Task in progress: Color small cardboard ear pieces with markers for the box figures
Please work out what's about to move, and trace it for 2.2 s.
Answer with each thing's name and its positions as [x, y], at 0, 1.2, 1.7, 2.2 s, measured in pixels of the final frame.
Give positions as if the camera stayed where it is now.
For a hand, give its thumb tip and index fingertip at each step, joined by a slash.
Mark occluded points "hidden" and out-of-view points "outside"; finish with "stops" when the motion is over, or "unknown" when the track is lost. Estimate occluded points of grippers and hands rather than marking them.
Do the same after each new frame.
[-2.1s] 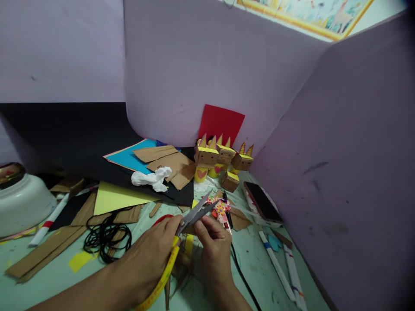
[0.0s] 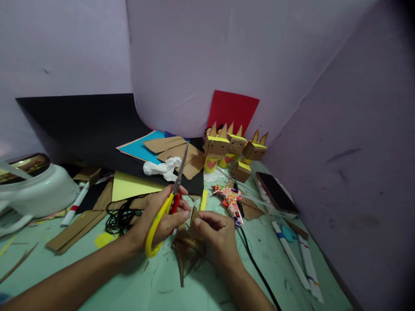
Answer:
scissors with red and yellow handles: [174, 194] [179, 215] [174, 211] [169, 207]
small pointed cardboard ear piece: [195, 220] [212, 213] [211, 213] [211, 209]
left hand: [192, 212]/[186, 195] [175, 220]/[197, 213] unknown
right hand: [195, 220]/[191, 225] [212, 213]/[211, 222] [211, 215]/[206, 217] [211, 214]/[208, 220]

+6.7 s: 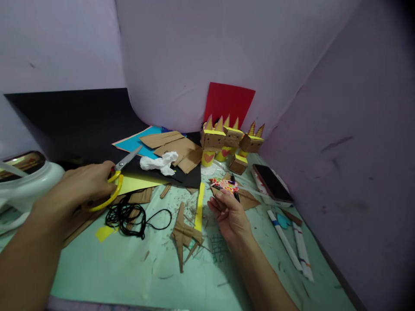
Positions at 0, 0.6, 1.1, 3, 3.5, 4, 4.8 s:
scissors with red and yellow handles: hidden [117, 209] [117, 209] hidden hidden [163, 177] hidden
small pointed cardboard ear piece: [217, 195] [212, 197] [207, 201] [204, 201] [206, 200] [210, 197] [209, 197]
second small cardboard ear piece: hidden hidden hidden [224, 200] [228, 199] [234, 198] [236, 200]
right hand: [217, 193]/[223, 191] [217, 189]/[216, 188] [214, 191]/[210, 197] [207, 195]/[210, 199] [210, 193]/[209, 195] [217, 188]/[213, 189] [218, 189]/[217, 190]

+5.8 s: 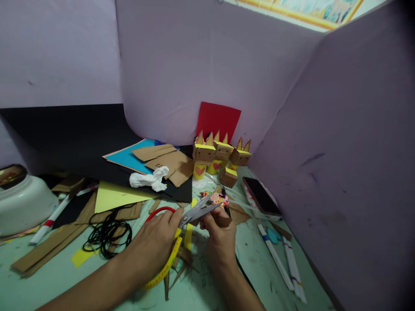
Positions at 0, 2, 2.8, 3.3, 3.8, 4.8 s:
scissors with red and yellow handles: [180, 226] hidden [148, 194] [118, 199] [111, 202] [111, 202]
small pointed cardboard ear piece: [197, 219] [196, 223] [194, 219] [188, 221] [177, 210] [186, 212]
second small cardboard ear piece: [223, 221] [222, 221] [222, 217] [216, 216] [209, 212] hidden
right hand: [203, 210]/[202, 215] [203, 213]/[203, 215] [203, 208]/[204, 209] [196, 211]/[199, 209] [198, 214]/[198, 207] [186, 215]/[194, 221]

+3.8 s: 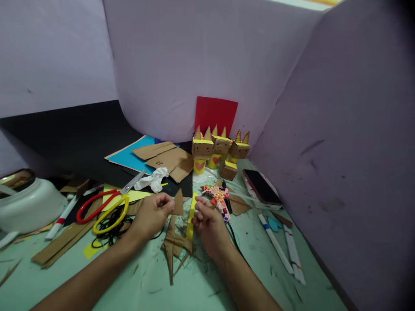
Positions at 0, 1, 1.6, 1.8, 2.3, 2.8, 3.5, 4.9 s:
small pointed cardboard ear piece: [178, 204] [187, 205] [187, 207] [186, 208] [186, 208] [187, 208] [187, 207] [177, 216]
left hand: [178, 204]/[175, 211] [185, 210]/[184, 209] [186, 212]/[182, 219] [183, 212]/[180, 218] [184, 210]/[179, 219] [184, 211]/[180, 219] [184, 210]/[180, 219] [181, 203]/[174, 206]
right hand: [198, 207]/[198, 200] [186, 208]/[195, 213] [186, 209]/[191, 214] [188, 207]/[191, 211] [187, 209]/[189, 211] [188, 209]/[189, 211] [187, 209]/[190, 213] [185, 209]/[182, 215]

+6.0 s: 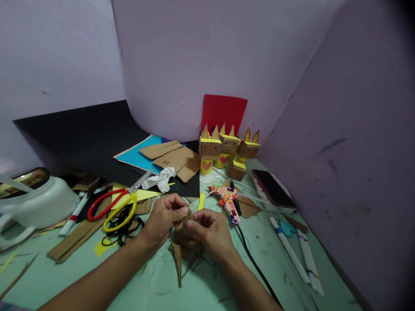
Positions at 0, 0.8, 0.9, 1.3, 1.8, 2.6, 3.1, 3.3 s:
small pointed cardboard ear piece: [186, 222] [195, 214] [195, 217] [190, 216] [192, 213] [196, 209] [202, 198] [200, 197]
left hand: [192, 210]/[186, 210] [197, 213]/[197, 205] [197, 217]/[195, 212] [190, 215]/[190, 214] [191, 209]/[193, 212] [192, 210]/[190, 208] [191, 206]/[189, 201] [191, 209]/[190, 203]
right hand: [186, 223]/[191, 224] [197, 219]/[195, 217] [196, 219]/[192, 221] [198, 208]/[195, 209] unknown

